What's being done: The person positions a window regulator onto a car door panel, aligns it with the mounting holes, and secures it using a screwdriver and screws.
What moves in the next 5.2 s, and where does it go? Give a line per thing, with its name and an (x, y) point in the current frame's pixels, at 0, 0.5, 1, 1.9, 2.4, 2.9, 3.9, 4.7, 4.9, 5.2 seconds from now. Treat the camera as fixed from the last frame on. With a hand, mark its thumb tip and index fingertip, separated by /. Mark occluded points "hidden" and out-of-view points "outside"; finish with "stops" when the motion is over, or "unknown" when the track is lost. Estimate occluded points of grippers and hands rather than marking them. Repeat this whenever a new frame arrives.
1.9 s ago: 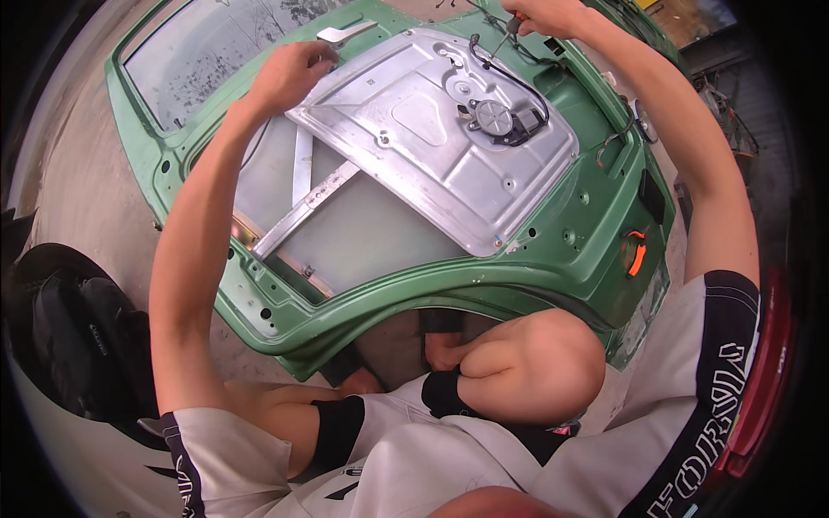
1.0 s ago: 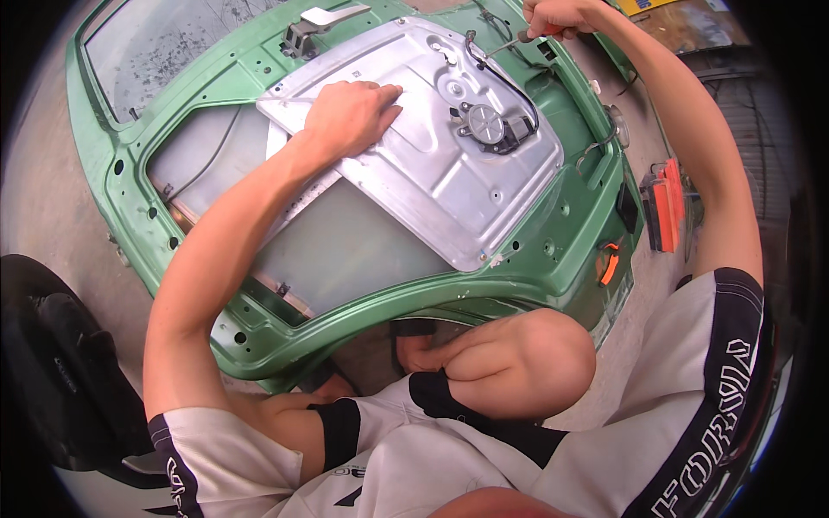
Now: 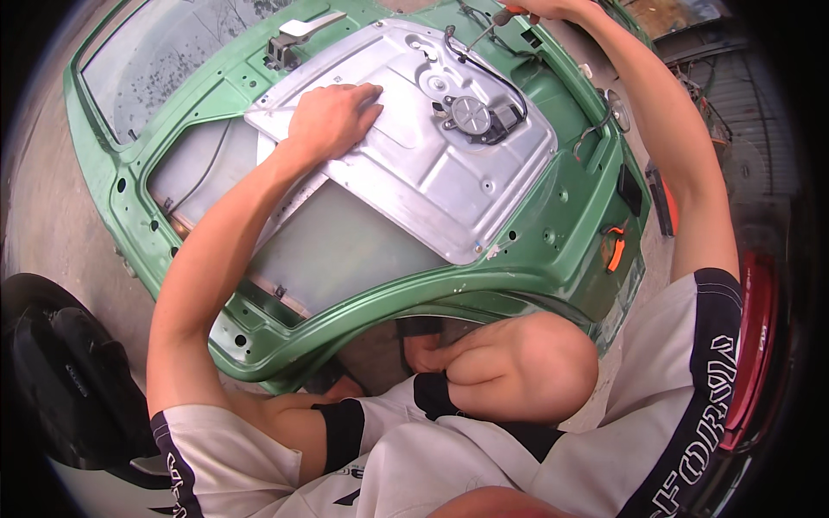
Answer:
orange-handled screwdriver: (500, 18) (490, 11) (491, 12) (492, 14) (493, 12) (493, 15) (491, 32) (496, 13) (499, 13) (482, 33)
left hand: (378, 108)/(376, 92) (373, 113)/(373, 97) (373, 111)/(376, 96) (370, 110)/(374, 94) (373, 110)/(376, 93) (368, 110)/(369, 94) (366, 110)/(361, 96) (366, 106)/(363, 93) (370, 106)/(366, 94) (368, 112)/(360, 101)
right hand: (506, 7)/(518, 14) outside outside outside outside outside outside outside outside outside

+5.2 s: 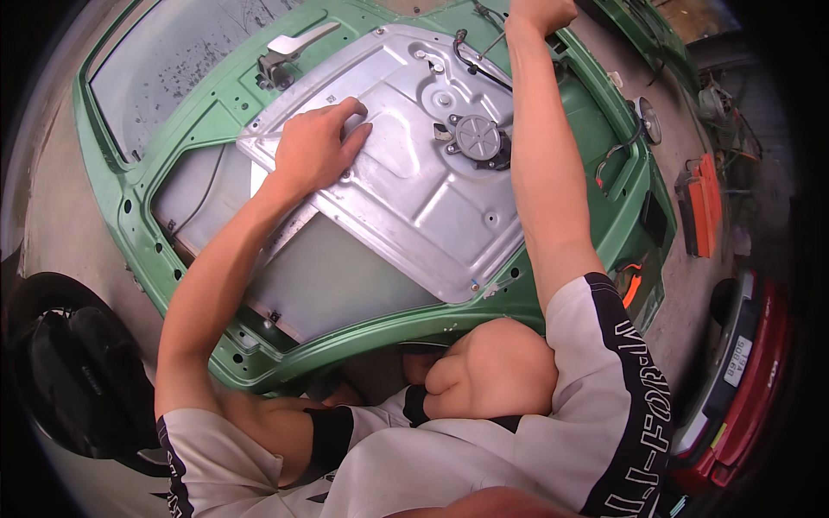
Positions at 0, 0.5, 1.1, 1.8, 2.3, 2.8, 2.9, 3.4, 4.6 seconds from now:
orange-handled screwdriver: (501, 36) (499, 18) (497, 21) (494, 25) (504, 21) (498, 28) (503, 39) (501, 35) (457, 2)
left hand: (369, 131)/(362, 117) (453, 31)/(449, 32) outside outside outside outside outside outside outside
right hand: outside outside (528, 157)/(524, 168) (558, 181)/(563, 193) (564, 165)/(567, 178) (565, 140)/(576, 140) (551, 126)/(561, 144) (542, 118)/(551, 129) (548, 117)/(553, 128)

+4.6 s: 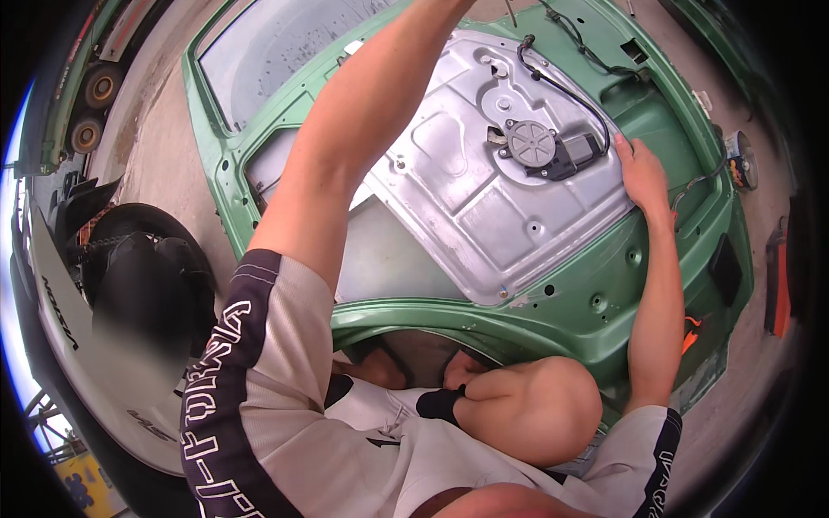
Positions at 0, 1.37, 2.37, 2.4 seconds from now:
orange-handled screwdriver: (509, 9) outside (443, 9) (438, 13)

